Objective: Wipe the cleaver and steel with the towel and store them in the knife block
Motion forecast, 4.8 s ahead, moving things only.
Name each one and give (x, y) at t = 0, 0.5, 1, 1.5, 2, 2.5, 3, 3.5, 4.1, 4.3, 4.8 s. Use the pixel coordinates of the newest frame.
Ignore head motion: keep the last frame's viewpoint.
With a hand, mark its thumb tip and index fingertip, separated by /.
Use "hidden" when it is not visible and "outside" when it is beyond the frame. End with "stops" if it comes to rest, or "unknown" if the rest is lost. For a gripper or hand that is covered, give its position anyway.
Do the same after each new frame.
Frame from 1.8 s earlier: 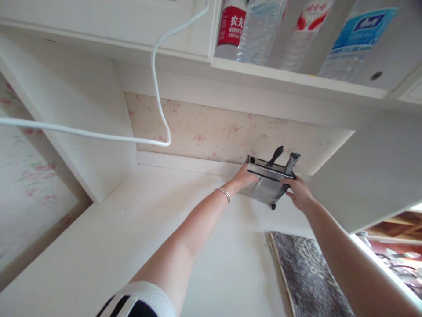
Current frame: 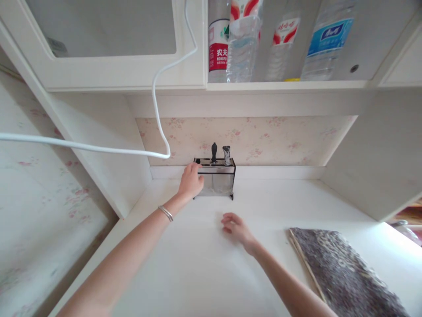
black-handled honing steel: (214, 154) (214, 154) (215, 150) (217, 139) (212, 128) (190, 144) (148, 231) (128, 266) (134, 261) stops
cleaver: (227, 156) (227, 156) (227, 156) (227, 156) (227, 156) (227, 156) (227, 156) (227, 156) (227, 156) (226, 157) (223, 147)
left hand: (201, 177)/(203, 166) (218, 159)/(222, 152) (216, 144)/(220, 138) (218, 129)/(219, 108) (213, 109)/(203, 93) (191, 144)/(172, 132) (143, 251)/(135, 270) (118, 294)/(111, 294) (124, 288)/(117, 283) stops
right hand: (226, 221)/(224, 216) (228, 236)/(222, 236) (229, 237)/(223, 237) (229, 236)/(222, 237) (228, 236)/(222, 236) (229, 236)/(223, 237) (226, 236)/(221, 237) (221, 237)/(218, 236) (223, 159)/(231, 150) (221, 158)/(225, 159) (221, 130)/(225, 128)

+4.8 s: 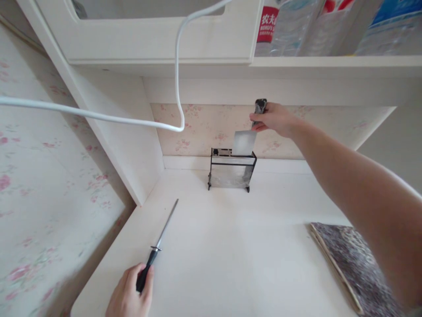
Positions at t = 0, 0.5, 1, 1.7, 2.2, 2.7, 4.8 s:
black and steel knife block: (231, 170) (231, 170) (231, 170) (231, 170) (231, 170) (231, 170) (203, 162)
cleaver: (248, 137) (267, 126) (209, 227) (191, 243) (187, 244) stops
left hand: (151, 271)/(144, 266) (151, 275)/(146, 278) (152, 276)/(151, 270) (153, 277)/(152, 272) (153, 277)/(151, 272) (146, 249)/(146, 246) (185, 156)/(184, 153)
right hand: (250, 117)/(253, 115) (272, 128)/(277, 118) (219, 257)/(208, 257) (201, 292)/(187, 288) (190, 305)/(181, 292) (226, 231)/(222, 226) (221, 169)/(226, 156)

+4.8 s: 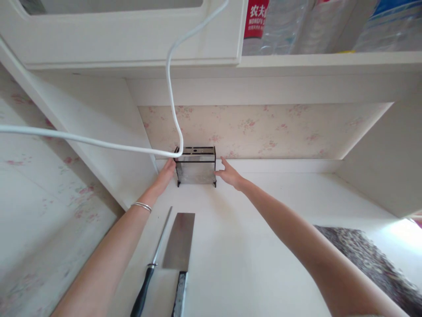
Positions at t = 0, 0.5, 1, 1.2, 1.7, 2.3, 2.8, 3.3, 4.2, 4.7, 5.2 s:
gray-brown patterned towel: (366, 262) (366, 262) (342, 275) (299, 266) (223, 265) stops
left hand: (175, 162)/(175, 158) (202, 281)/(206, 277) outside/(213, 312) (179, 306)/(180, 294) (165, 299)/(167, 288) (174, 288)/(176, 282) (177, 288)/(178, 283) stops
right hand: (215, 174)/(220, 159) (349, 232)/(353, 224) (351, 266)/(352, 257) (308, 249)/(304, 232) (241, 256)/(240, 238) (260, 273)/(253, 270) stops

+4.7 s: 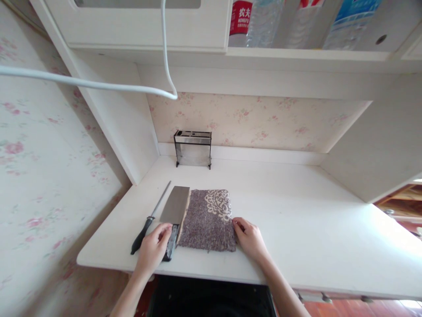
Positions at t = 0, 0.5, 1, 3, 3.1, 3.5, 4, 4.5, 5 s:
black and steel knife block: (193, 149) (193, 149) (193, 149) (201, 148) (209, 149) (228, 152) (235, 151) stops
right hand: (236, 222)/(231, 224) (236, 223)/(231, 223) (236, 223)/(231, 225) (216, 142)/(216, 139) (224, 142)/(224, 139) (244, 146)/(245, 143) (251, 144)/(257, 134) (233, 199)/(230, 204) (212, 219)/(210, 203)

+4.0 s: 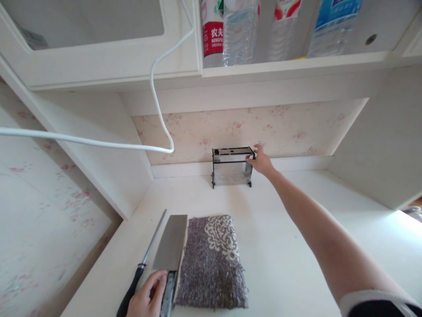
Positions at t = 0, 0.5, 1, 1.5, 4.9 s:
cleaver: (171, 253) (171, 253) (169, 250) (174, 240) (248, 238)
gray-brown patterned towel: (211, 261) (211, 261) (202, 265) (238, 220) hidden
left hand: (164, 277)/(166, 276) (167, 284)/(165, 283) (170, 292)/(165, 303) (179, 267)/(176, 279) (236, 281)/(233, 270)
right hand: (248, 159)/(253, 147) (235, 234)/(233, 238) (213, 268)/(209, 240) (244, 230)/(241, 215) unknown

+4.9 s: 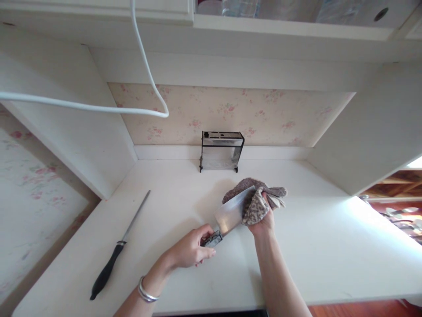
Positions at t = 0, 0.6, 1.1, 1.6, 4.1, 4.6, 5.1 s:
cleaver: (229, 217) (214, 192) (216, 189) (223, 185) (213, 214) (189, 219) (204, 201)
gray-brown patterned towel: hidden (237, 204) (219, 211) (221, 209) (232, 202) (259, 191) (243, 203)
left hand: (214, 253)/(213, 244) (186, 219)/(198, 227) (200, 216)/(209, 233) (203, 217)/(208, 233) (201, 248)/(211, 234) (168, 273)/(170, 259) (179, 268)/(190, 276)

